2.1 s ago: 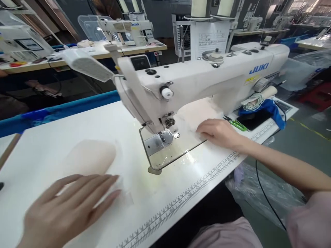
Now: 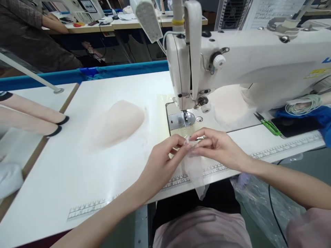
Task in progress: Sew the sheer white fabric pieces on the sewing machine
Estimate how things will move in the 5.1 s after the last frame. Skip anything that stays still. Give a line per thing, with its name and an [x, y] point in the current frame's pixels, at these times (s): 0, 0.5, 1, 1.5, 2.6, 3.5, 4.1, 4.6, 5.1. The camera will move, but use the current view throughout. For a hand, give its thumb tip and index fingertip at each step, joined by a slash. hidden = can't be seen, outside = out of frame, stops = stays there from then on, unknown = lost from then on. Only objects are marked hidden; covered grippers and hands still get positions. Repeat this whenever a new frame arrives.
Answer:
sheer white fabric piece: [194, 165] [192, 161] [186, 147] [183, 150] [182, 149] [182, 149] [182, 150] [185, 147] [187, 143]
left hand: [189, 144]/[187, 153] [186, 136]/[176, 143] [180, 133]/[179, 136] [180, 137]/[180, 140] [180, 137]/[181, 140] [179, 136]/[182, 138] [181, 137]/[181, 132] [181, 141]/[186, 137] [182, 139]/[181, 128]
right hand: [192, 153]/[190, 143] [188, 141]/[187, 144] [187, 134]/[189, 134] [187, 137]/[184, 134] [187, 134]/[185, 133] [187, 137]/[184, 136] [189, 137]/[184, 137] [192, 147]/[190, 155] [189, 130]/[188, 133]

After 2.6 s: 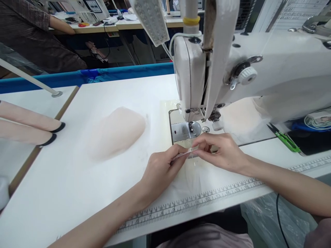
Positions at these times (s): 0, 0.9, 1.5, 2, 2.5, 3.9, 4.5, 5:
sheer white fabric piece: [189, 169] [189, 170] [189, 172] [192, 169] [194, 158] [195, 144] [193, 141] [196, 145]
left hand: [187, 153]/[187, 157] [186, 154]/[189, 155] [188, 156]/[187, 148] [189, 162]/[194, 156] [188, 152]/[187, 140] [196, 152]/[195, 138] [195, 149]/[195, 134] [187, 157]/[188, 159]
right hand: [195, 152]/[193, 150] [195, 155]/[192, 154] [197, 155]/[192, 156] [202, 170]/[199, 179] [196, 143]/[194, 146] [201, 135]/[197, 130] [203, 133]/[198, 128] [212, 151]/[212, 156]

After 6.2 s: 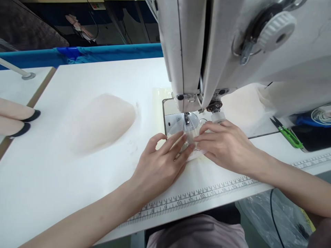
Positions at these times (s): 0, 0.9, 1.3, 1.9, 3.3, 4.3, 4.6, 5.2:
sheer white fabric piece: [190, 138] [187, 130] [187, 131] [188, 128] [187, 125] [189, 134] [189, 135] [189, 131]
left hand: [185, 154]/[195, 146] [184, 133]/[192, 129] [187, 142]/[190, 140] [184, 139]/[192, 133] [180, 133]/[190, 129] [181, 136]/[182, 134] [181, 137]/[187, 132] [190, 146]/[192, 130]
right hand: [203, 142]/[201, 149] [196, 129]/[192, 131] [195, 135]/[194, 138] [195, 130]/[193, 132] [196, 126]/[191, 130] [204, 127]/[193, 132] [200, 136]/[193, 134] [202, 128]/[194, 126]

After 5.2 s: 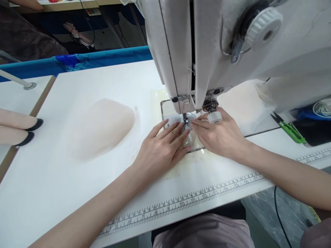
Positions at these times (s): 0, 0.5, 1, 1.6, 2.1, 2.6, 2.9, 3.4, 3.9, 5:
sheer white fabric piece: [188, 131] [187, 131] [188, 130] [188, 133] [188, 133] [186, 133] [187, 130] [185, 127] [184, 126] [181, 122]
left hand: [190, 146]/[191, 131] [192, 147]/[191, 131] [192, 147]/[191, 129] [185, 149]/[189, 139] [183, 154]/[192, 140] [182, 146]/[192, 136] [180, 146]/[191, 136] [185, 148]/[190, 136] [185, 144]/[187, 132] [180, 133]/[176, 120]
right hand: [201, 127]/[193, 126] [199, 128]/[193, 124] [199, 128]/[193, 126] [197, 141]/[195, 138] [201, 137]/[200, 147] [199, 134]/[194, 138] [197, 135]/[192, 137] [196, 135]/[192, 135] [193, 134]/[192, 131] [204, 123]/[197, 124]

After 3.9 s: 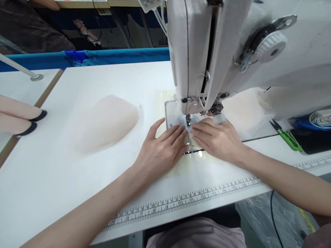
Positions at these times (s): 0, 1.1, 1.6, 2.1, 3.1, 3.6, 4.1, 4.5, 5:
sheer white fabric piece: [187, 127] [184, 123] [182, 142] [188, 146] [187, 152] [188, 160] [213, 199] [194, 158] [195, 147]
left hand: [186, 145]/[190, 133] [182, 134]/[179, 120] [182, 145]/[175, 135] [179, 141]/[181, 144] [183, 145]/[181, 149] [183, 147]/[189, 142] [201, 173]/[199, 180] [190, 145]/[190, 142] [191, 150]/[196, 140]
right hand: [195, 135]/[194, 132] [206, 125]/[199, 126] [201, 147]/[193, 159] [196, 140]/[192, 142] [196, 144]/[188, 145] [197, 152]/[198, 155] [206, 168]/[207, 173] [195, 136]/[193, 140] [199, 133]/[199, 131]

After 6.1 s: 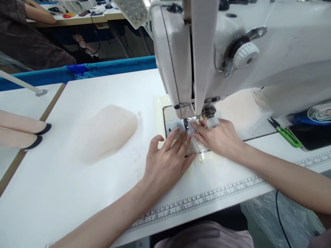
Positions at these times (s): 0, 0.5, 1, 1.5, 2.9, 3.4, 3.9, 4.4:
sheer white fabric piece: [191, 141] [191, 138] [192, 140] [191, 133] [188, 134] [188, 135] [187, 132] [187, 131]
left hand: [193, 151]/[194, 138] [191, 147]/[194, 134] [185, 147]/[193, 135] [187, 130]/[190, 138] [183, 142]/[190, 133] [185, 147]/[190, 138] [186, 144]/[190, 136] [186, 142]/[189, 135]
right hand: [194, 132]/[193, 123] [198, 130]/[195, 125] [203, 136]/[202, 141] [197, 131]/[195, 130] [199, 133]/[194, 131] [196, 138]/[192, 133] [194, 136]/[191, 130] [194, 134]/[192, 129]

